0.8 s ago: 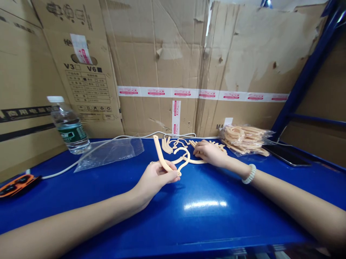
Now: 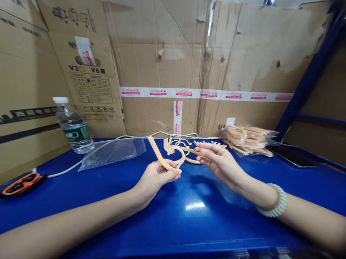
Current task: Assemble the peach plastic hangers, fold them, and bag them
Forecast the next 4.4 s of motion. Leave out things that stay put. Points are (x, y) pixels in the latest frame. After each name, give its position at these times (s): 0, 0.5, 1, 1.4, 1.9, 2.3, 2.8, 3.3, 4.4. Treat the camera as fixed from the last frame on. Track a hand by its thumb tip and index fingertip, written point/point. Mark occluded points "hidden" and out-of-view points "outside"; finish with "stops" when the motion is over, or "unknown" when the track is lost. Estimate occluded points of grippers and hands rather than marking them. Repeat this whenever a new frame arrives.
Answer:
peach plastic hanger: (171, 168) (173, 170) (175, 174) (182, 179) (184, 175) (176, 162) (188, 157) (186, 162) (186, 160)
peach plastic hanger arm: (195, 152) (194, 151) (196, 158) (194, 159) (199, 158) (202, 161) (207, 160) (202, 166) (201, 165)
left hand: (184, 172)/(177, 166) (185, 178)/(180, 174) (186, 182)/(184, 179) (186, 184)/(182, 179) (186, 181)/(181, 175) (177, 162)/(173, 160) (163, 158)/(162, 156) (160, 164)/(159, 167) (162, 163)/(166, 164)
right hand: (201, 150)/(199, 146) (190, 170)/(189, 162) (189, 177)/(187, 172) (188, 180)/(188, 175) (187, 179)/(191, 172) (208, 167)/(202, 159) (214, 162)/(214, 161) (213, 166)/(210, 166) (212, 164)/(212, 163)

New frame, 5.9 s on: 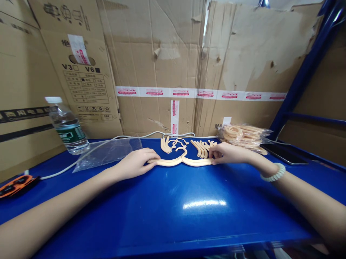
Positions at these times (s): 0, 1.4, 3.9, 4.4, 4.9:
left hand: (158, 161)/(161, 162) (152, 160)/(152, 161) (156, 151)/(161, 151) (159, 151)/(164, 150) (157, 145)/(161, 148)
right hand: (213, 163)/(211, 161) (216, 165)/(213, 162) (202, 116)/(197, 114) (188, 143)/(184, 144) (190, 140)/(186, 142)

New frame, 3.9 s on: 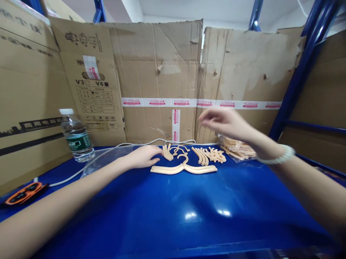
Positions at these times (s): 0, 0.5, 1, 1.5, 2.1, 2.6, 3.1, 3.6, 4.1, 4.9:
peach plastic hanger arm: (165, 153) (166, 152) (164, 150) (168, 163) (169, 170) (168, 174) (168, 174) (169, 177) (169, 178) (168, 170)
peach plastic hanger hook: (183, 147) (183, 146) (186, 144) (189, 155) (192, 150) (193, 156) (189, 159) (190, 161) (192, 161) (188, 161)
left hand: (158, 158)/(164, 157) (162, 158)/(166, 157) (159, 152)/(164, 155) (173, 169)/(173, 170) (177, 176)/(172, 169) (176, 177)/(170, 177) (177, 177)/(171, 177) (178, 179)/(172, 183) (179, 181)/(172, 184) (182, 178)/(174, 168)
right hand: (202, 126)/(196, 123) (189, 150)/(185, 151) (191, 147)/(187, 149) (194, 152)/(191, 152) (188, 169)/(194, 164) (187, 173)/(188, 172) (186, 176)/(187, 176) (185, 178)/(189, 177) (184, 180)/(190, 178) (181, 180)/(184, 180)

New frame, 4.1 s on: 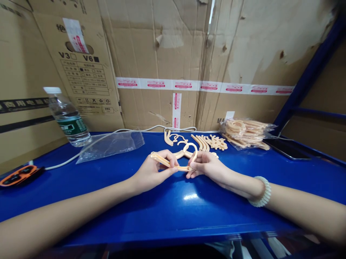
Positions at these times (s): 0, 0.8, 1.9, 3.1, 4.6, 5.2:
peach plastic hanger arm: (169, 164) (167, 156) (167, 153) (165, 153) (165, 154) (158, 144)
peach plastic hanger hook: (193, 147) (190, 147) (178, 146) (172, 154) (178, 149) (172, 131)
peach plastic hanger arm: (198, 142) (198, 142) (197, 139) (194, 146) (197, 151) (197, 148)
left hand: (179, 167)/(172, 170) (182, 164)/(174, 154) (183, 167)/(175, 159) (182, 170)/(174, 156) (184, 173)/(175, 164) (173, 151)/(166, 147)
right hand: (185, 167)/(191, 164) (182, 167)/(185, 167) (199, 148)/(197, 151) (186, 164)/(186, 155) (182, 174)/(185, 166) (196, 152)/(198, 148)

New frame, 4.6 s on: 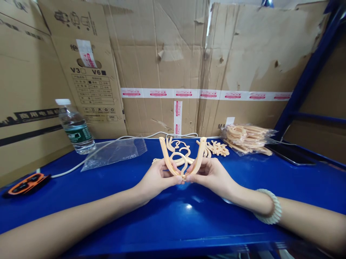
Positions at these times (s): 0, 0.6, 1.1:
peach plastic hanger arm: (168, 161) (161, 151) (168, 158)
peach plastic hanger hook: (181, 156) (174, 139) (188, 138)
peach plastic hanger arm: (199, 158) (199, 154) (206, 156)
left hand: (186, 180)/(178, 171) (176, 158)/(169, 154) (162, 156)/(159, 154)
right hand: (185, 181)/(188, 173) (198, 158)/(200, 154) (210, 157)/(210, 156)

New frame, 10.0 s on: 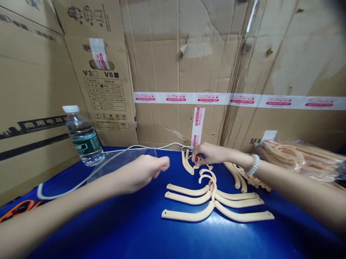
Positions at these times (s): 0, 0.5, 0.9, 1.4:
peach plastic hanger arm: (185, 163) (187, 165) (183, 170) (193, 174)
peach plastic hanger hook: (196, 158) (198, 156) (204, 156) (224, 175)
left hand: (156, 169)/(158, 175) (187, 169)/(190, 167) (184, 170)/(187, 173) (196, 181)/(200, 187)
right hand: (197, 166)/(194, 164) (196, 160)/(195, 157) (208, 144)/(208, 144) (231, 172)/(223, 172)

